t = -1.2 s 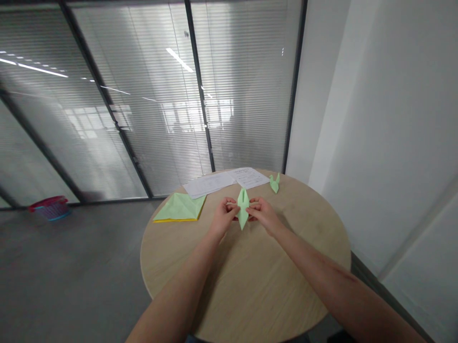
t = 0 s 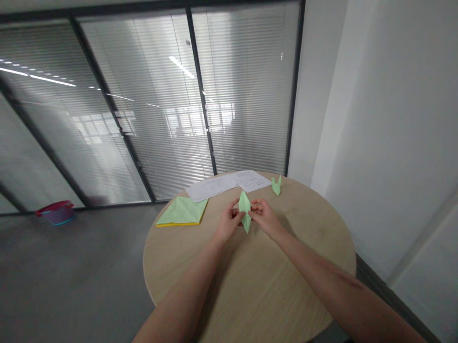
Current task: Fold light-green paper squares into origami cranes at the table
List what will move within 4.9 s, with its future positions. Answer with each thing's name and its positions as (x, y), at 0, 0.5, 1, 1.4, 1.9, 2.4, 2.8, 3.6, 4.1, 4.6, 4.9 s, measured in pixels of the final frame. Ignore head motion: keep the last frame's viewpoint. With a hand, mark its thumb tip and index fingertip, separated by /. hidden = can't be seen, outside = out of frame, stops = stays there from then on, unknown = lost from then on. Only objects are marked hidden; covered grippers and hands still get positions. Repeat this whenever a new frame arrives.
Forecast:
left hand: (247, 213)/(241, 199) (245, 213)/(243, 202) (243, 211)/(244, 213) (245, 213)/(239, 206) (244, 209)/(245, 211) (244, 210)/(245, 213) (246, 211)/(245, 215) (243, 212)/(244, 215) (243, 210)/(243, 213) (247, 213)/(247, 215) (246, 212)/(248, 215)
right hand: (249, 214)/(252, 205) (249, 212)/(253, 208) (251, 213)/(251, 213) (251, 209)/(251, 207) (249, 211)/(248, 214) (249, 212)/(246, 215) (248, 213)/(246, 216) (247, 213)/(246, 215) stops

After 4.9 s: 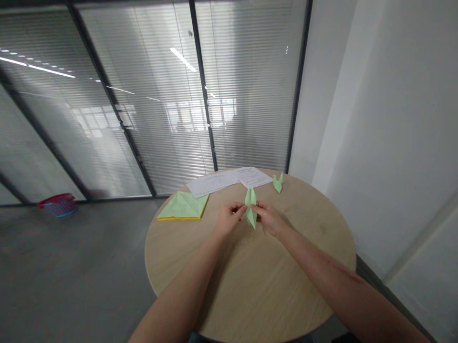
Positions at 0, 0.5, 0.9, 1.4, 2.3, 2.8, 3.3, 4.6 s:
left hand: (247, 207)/(248, 210) (245, 205)/(245, 209) (247, 207)/(247, 211) (242, 203)/(243, 205) (242, 205)/(243, 208) (242, 204)/(244, 203) (243, 207)/(243, 201) (245, 205)/(248, 204)

